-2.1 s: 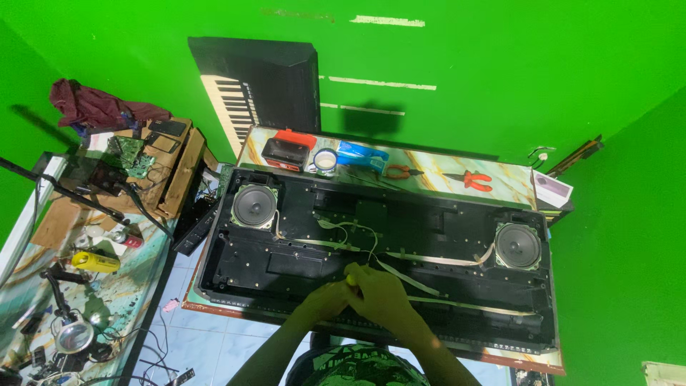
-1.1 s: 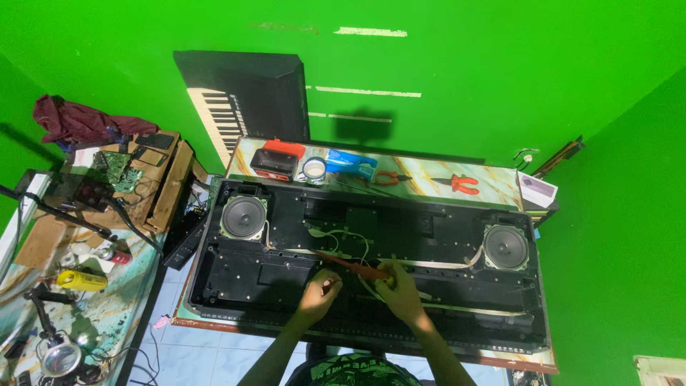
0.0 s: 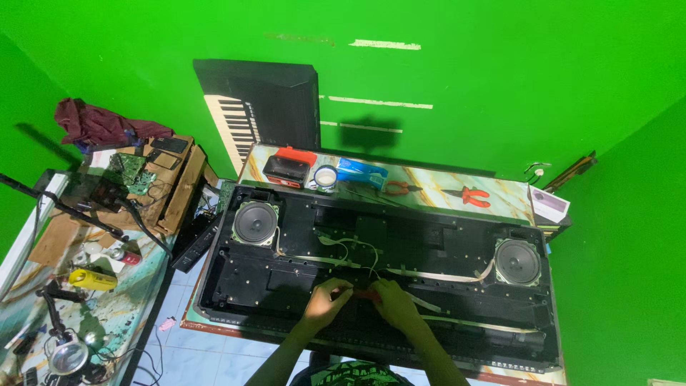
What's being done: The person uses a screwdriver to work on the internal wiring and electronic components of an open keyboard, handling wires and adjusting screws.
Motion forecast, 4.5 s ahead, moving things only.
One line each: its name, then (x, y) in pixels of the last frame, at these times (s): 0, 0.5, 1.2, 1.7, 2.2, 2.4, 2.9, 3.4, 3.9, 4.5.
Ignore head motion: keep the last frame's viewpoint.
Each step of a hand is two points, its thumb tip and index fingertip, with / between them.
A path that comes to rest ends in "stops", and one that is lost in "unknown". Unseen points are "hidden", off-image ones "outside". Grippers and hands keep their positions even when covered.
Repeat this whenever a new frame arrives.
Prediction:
red screwdriver with yellow cap: (358, 294) (347, 292) (331, 294) (332, 276) (332, 276) hidden hidden hidden hidden hidden
left hand: (350, 292)/(351, 285) (346, 294)/(346, 287) (332, 283)/(335, 280) (315, 269)/(313, 261) (283, 207)/(281, 202) (271, 188)/(271, 182) (264, 166)/(265, 162) (270, 169)/(270, 165) (278, 182)/(274, 177) (274, 173)/(275, 169)
right hand: (376, 302)/(372, 289) (362, 301)/(356, 288) (339, 287)/(335, 276) (336, 257)/(337, 254) (317, 202)/(319, 195) (307, 188)/(310, 184) (293, 178)/(295, 176) (285, 171)/(287, 168) (282, 172)/(282, 169) (289, 176)/(290, 172)

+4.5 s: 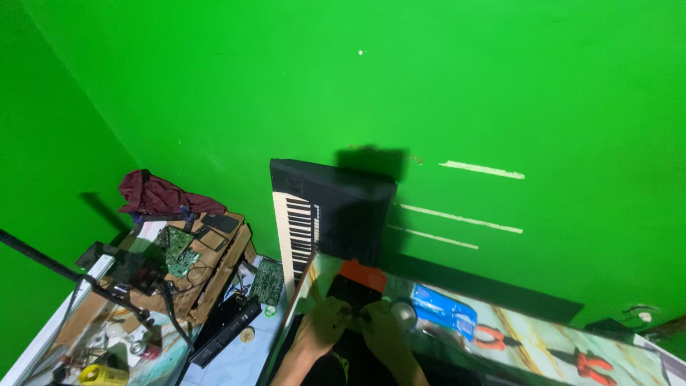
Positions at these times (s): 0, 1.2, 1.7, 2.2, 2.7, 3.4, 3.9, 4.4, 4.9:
left hand: (347, 317)/(347, 309) outside outside outside outside outside outside outside outside
right hand: (362, 319)/(362, 311) outside outside outside outside outside outside outside outside

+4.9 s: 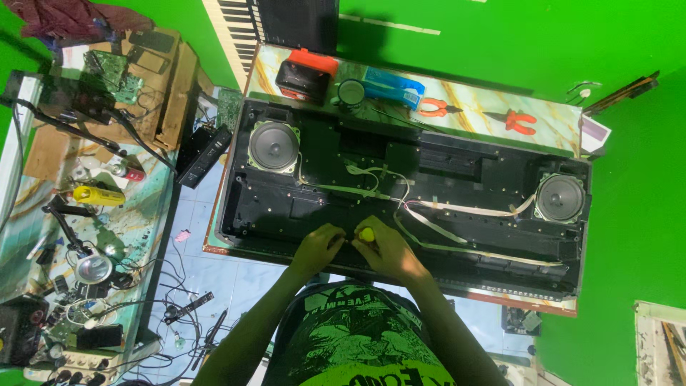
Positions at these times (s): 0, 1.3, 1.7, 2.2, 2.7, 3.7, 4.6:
red screwdriver with yellow cap: (363, 235) (350, 240) (348, 239) (349, 239) (349, 241) (350, 235) (345, 240)
right hand: (355, 245)/(359, 231) (343, 251)/(347, 235) (342, 252)/(351, 239) (342, 245)/(351, 239) (342, 250)/(350, 238) (346, 240)/(356, 230) (343, 248)/(349, 240)

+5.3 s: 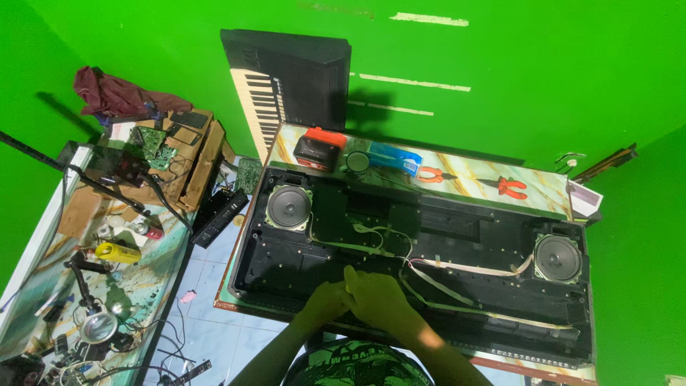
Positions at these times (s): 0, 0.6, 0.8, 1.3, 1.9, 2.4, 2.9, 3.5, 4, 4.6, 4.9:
right hand: (338, 295)/(351, 284) (347, 305)/(350, 288) (340, 305)/(349, 289) (350, 300)/(354, 279) (345, 292)/(353, 284) (342, 299)/(351, 284) (346, 306)/(352, 284) (350, 297)/(354, 280) (345, 292)/(353, 283) (345, 290)/(351, 281) (352, 297)/(353, 281)

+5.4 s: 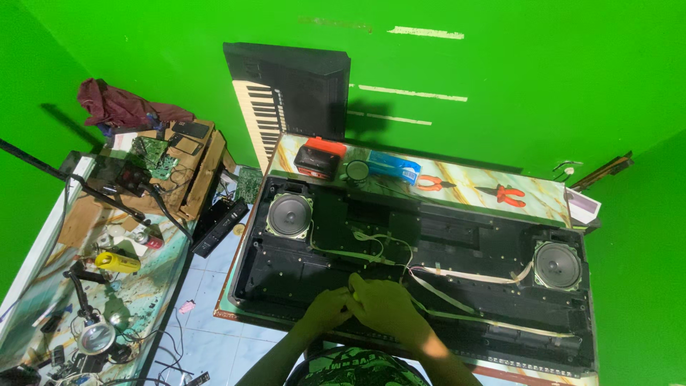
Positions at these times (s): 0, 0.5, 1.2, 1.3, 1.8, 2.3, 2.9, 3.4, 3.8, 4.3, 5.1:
right hand: (346, 299)/(354, 289) (351, 306)/(357, 294) (348, 298)/(359, 289) (348, 298)/(357, 289) (356, 307)/(358, 289) (349, 301)/(358, 287) (350, 296)/(358, 288) (350, 307)/(349, 288) (347, 295)/(345, 270) (345, 298)/(345, 271) (342, 300)/(344, 287)

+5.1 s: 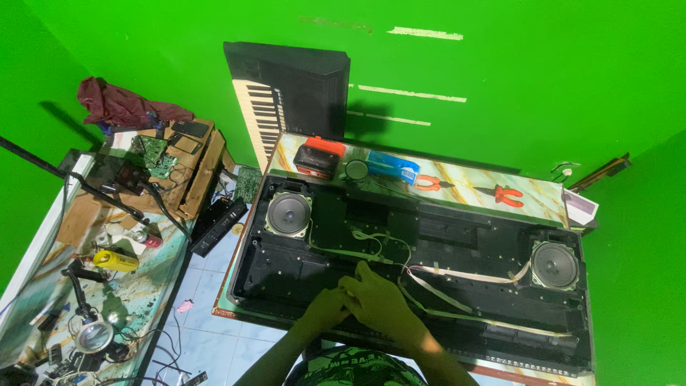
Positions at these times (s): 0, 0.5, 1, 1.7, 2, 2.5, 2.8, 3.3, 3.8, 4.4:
red screwdriver with yellow cap: (348, 293) (346, 292) (346, 293) (345, 295) (345, 289) (363, 275) (357, 279) (344, 285) (342, 292) (345, 291)
left hand: (354, 311)/(354, 298) (349, 307)/(352, 296) (354, 305)/(354, 302) (350, 305)/(356, 300) (355, 305)/(352, 294) (344, 290)/(342, 289) (348, 295)/(346, 291) (348, 299)/(348, 297) (352, 295)/(353, 291) (360, 286)/(364, 285)
right hand: (341, 299)/(343, 286) (347, 305)/(341, 288) (342, 308)/(337, 279) (342, 307)/(334, 285) (345, 295)/(336, 276) (379, 283)/(386, 267) (375, 293)/(383, 278) (367, 303)/(373, 288) (365, 307)/(362, 289) (369, 294)/(367, 282)

